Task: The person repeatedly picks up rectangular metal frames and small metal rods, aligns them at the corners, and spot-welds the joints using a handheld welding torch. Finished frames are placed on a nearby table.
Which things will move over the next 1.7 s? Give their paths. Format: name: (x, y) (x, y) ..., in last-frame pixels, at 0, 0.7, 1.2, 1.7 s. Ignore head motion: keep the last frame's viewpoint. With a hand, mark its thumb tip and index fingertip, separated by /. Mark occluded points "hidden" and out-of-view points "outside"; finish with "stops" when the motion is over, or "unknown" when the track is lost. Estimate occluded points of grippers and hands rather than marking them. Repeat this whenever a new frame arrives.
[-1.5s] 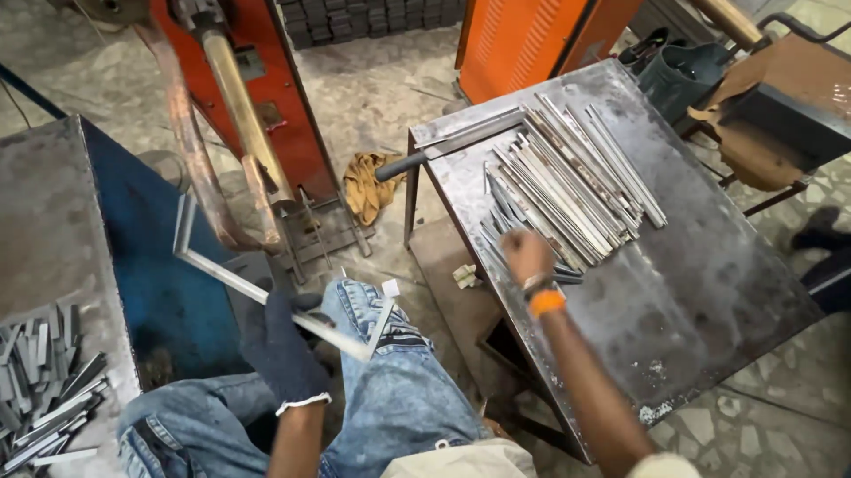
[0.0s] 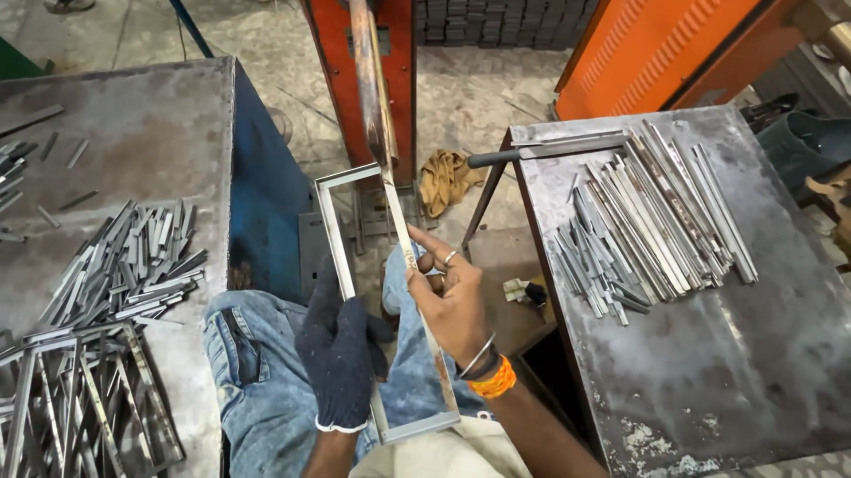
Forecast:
U-shaped metal frame: (351, 300) (353, 300) (356, 296) (410, 295)
long rusty metal rod: (418, 285) (421, 283) (421, 280) (459, 253)
left hand: (357, 301)/(344, 262) (360, 306)/(347, 259) (363, 298)/(347, 255) (419, 310)/(389, 274)
right hand: (410, 274)/(412, 227) (414, 278)/(415, 231) (416, 274)/(418, 231) (445, 255)/(450, 203)

